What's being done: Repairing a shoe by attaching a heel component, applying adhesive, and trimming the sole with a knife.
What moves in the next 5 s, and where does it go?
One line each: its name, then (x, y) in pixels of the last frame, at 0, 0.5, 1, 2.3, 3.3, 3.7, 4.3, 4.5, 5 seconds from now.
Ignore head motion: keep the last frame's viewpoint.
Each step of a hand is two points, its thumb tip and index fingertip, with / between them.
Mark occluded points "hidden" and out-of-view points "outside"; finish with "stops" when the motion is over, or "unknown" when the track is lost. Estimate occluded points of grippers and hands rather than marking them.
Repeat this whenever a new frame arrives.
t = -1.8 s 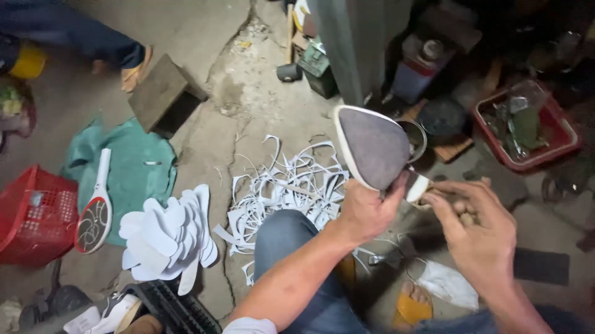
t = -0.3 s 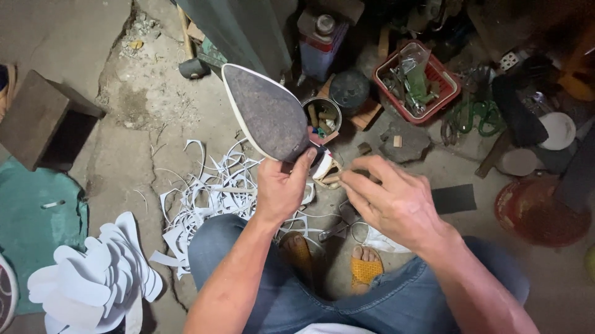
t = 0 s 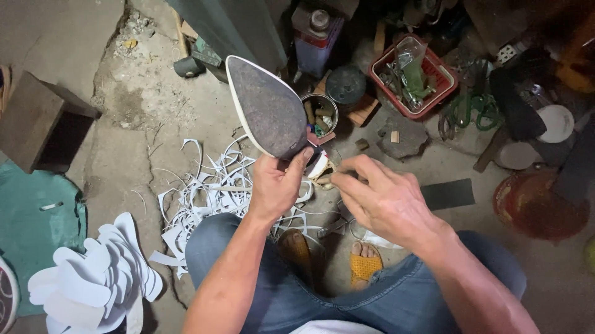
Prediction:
right hand: (343, 181)/(334, 181) (336, 181)/(331, 179) (344, 177)/(339, 173) (338, 183)/(330, 175) (332, 189)/(322, 180) (337, 181)/(329, 167) (343, 178)/(337, 181) (343, 179)/(339, 180) (340, 182)/(335, 185)

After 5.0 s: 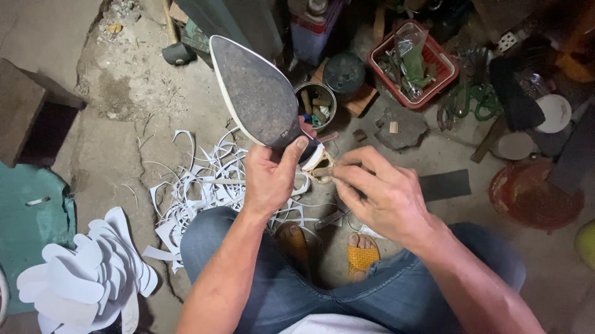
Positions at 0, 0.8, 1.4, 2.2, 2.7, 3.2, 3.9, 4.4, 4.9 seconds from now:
white pointed high-heel shoe: (267, 107) (244, 113) (248, 110) (248, 106) (249, 107) (247, 142) (254, 130) (262, 142) (259, 139)
small wooden heel plug: (324, 171) (321, 171) (323, 172) (318, 164) (346, 154) (330, 157) stops
left hand: (305, 140)/(303, 121) (295, 138)/(291, 118) (300, 138)/(297, 121) (295, 137)/(292, 122) (292, 131)/(293, 120) (308, 144)/(293, 129) (302, 139)/(299, 120) (312, 146)/(306, 132) (315, 142)/(307, 127)
right hand: (339, 174)/(334, 177) (337, 168)/(336, 166) (341, 170)/(338, 170) (333, 171)/(326, 162) (353, 159)/(350, 148) (339, 166)/(338, 162) (338, 163)/(338, 159) (340, 166)/(339, 162) (340, 161)/(337, 161)

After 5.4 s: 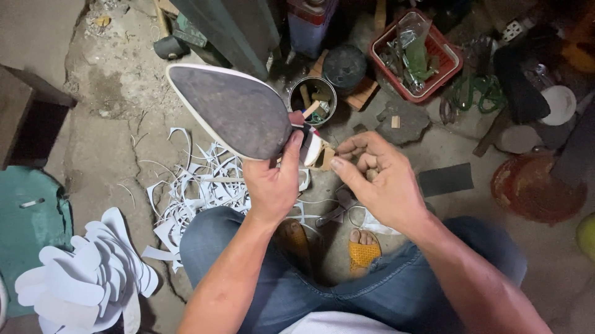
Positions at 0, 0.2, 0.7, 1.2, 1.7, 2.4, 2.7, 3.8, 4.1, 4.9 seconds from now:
white pointed high-heel shoe: (245, 118) (243, 112) (237, 130) (253, 107) (285, 113) (290, 132) (293, 109) (339, 130) (332, 128) (276, 121)
small wooden heel plug: (328, 159) (326, 165) (334, 180) (322, 162) (318, 189) (344, 169) (351, 161) (373, 149) (369, 150) (360, 166)
left hand: (299, 135)/(298, 117) (300, 136)/(296, 117) (306, 157)/(295, 136) (295, 132)/(291, 116) (303, 151)/(305, 147) (301, 152)/(302, 149) (308, 160)/(314, 145) (366, 169)/(354, 171) (356, 162)/(352, 164) (337, 164)/(333, 146)
right hand: (337, 161)/(340, 148) (335, 171)/(335, 130) (332, 187)/(325, 139) (349, 166)/(334, 136) (343, 193)/(322, 183) (357, 169)/(344, 163) (364, 166)/(359, 148) (384, 120)/(378, 122) (392, 125)/(382, 120) (377, 181)/(379, 152)

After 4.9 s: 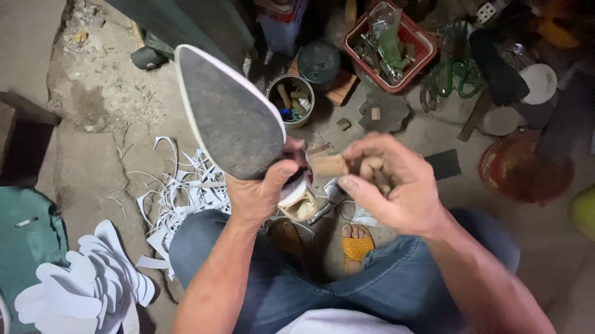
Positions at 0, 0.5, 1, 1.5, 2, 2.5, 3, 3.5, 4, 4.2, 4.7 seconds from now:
white pointed high-heel shoe: (242, 128) (246, 116) (271, 120) (264, 122) (253, 121) (250, 119) (255, 121) (248, 122) (237, 119) (238, 130) (242, 103)
small wooden heel plug: (329, 166) (309, 195) (306, 200) (300, 198) (295, 194) (294, 192) (317, 167) (332, 139) (323, 142) (321, 138) (317, 142)
left hand: (306, 166)/(302, 148) (282, 137)/(294, 131) (307, 142)/(309, 167) (298, 136)/(304, 167) (281, 131)/(294, 135) (278, 128)/(293, 129) (268, 125)/(296, 119) (308, 161)/(279, 101) (316, 164)/(290, 107) (310, 162)/(293, 123) (305, 168)/(290, 133)
right hand: (348, 180)/(346, 151) (326, 204)/(320, 190) (323, 206)/(304, 195) (320, 205)/(302, 191) (316, 209)/(305, 188) (309, 204)/(295, 193) (313, 186)/(320, 156) (334, 160)/(345, 127) (321, 165)/(336, 130) (323, 160)/(330, 127) (340, 135)/(325, 127)

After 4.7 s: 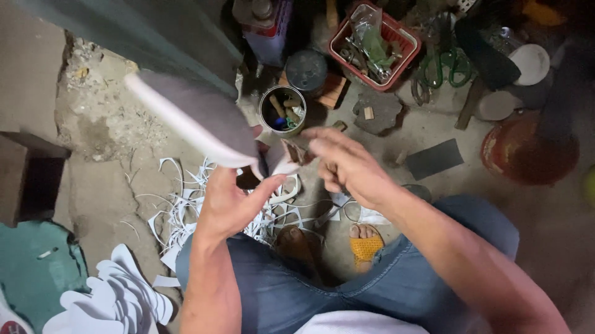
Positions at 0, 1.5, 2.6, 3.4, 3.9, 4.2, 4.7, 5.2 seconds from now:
white pointed high-heel shoe: (212, 125) (243, 119) (271, 122) (219, 145) (236, 143) (232, 156) (195, 180) (181, 191)
small wooden heel plug: (293, 152) hidden hidden (284, 213) (288, 216) (290, 218) (295, 221) (293, 223)
thin wooden shim: hidden (309, 158) hidden (310, 208) (311, 205) (314, 214) (316, 216) (306, 235)
left hand: (284, 179)/(264, 148) (284, 201)/(277, 161) (303, 198)/(270, 151) (264, 236)/(261, 164) (278, 233)/(280, 168) (284, 241)/(283, 172) (275, 236)/(275, 193) (270, 234)/(272, 189)
right hand: (317, 142)/(306, 133) (315, 140)/(307, 128) (314, 153)/(311, 153) (325, 209)/(314, 201) (324, 209)/(315, 206) (327, 212)/(316, 214) (331, 227)/(324, 211) (320, 238)/(313, 232)

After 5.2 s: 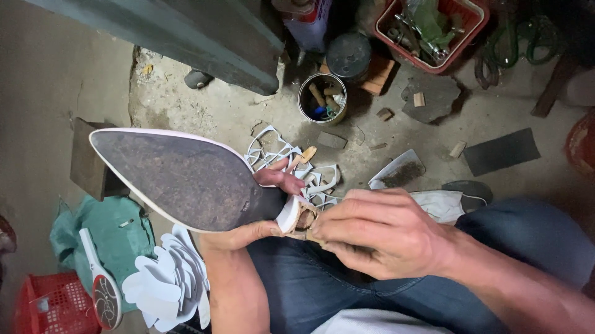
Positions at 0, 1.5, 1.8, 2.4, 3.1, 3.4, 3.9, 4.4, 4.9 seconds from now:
white pointed high-heel shoe: (197, 184) (289, 175) (292, 186) (285, 177) stops
thin wooden shim: (312, 234) (581, 90) hidden hidden hidden hidden (434, 123) hidden hidden
left hand: (281, 228)/(286, 183) (281, 207)/(277, 196) (298, 187)/(285, 172) (228, 210)/(222, 194) (217, 208)/(215, 192) (215, 212)/(213, 197) (277, 181)/(268, 168) (273, 174)/(265, 162) (332, 181)/(331, 176)
right hand: (328, 237)/(319, 231) (580, 103)/outside (539, 167)/(544, 150) (392, 158)/(388, 150) (380, 149)/(376, 143) (381, 146)/(381, 138) (436, 128)/(426, 116) (513, 179)/(513, 174) (430, 202)/(431, 196)

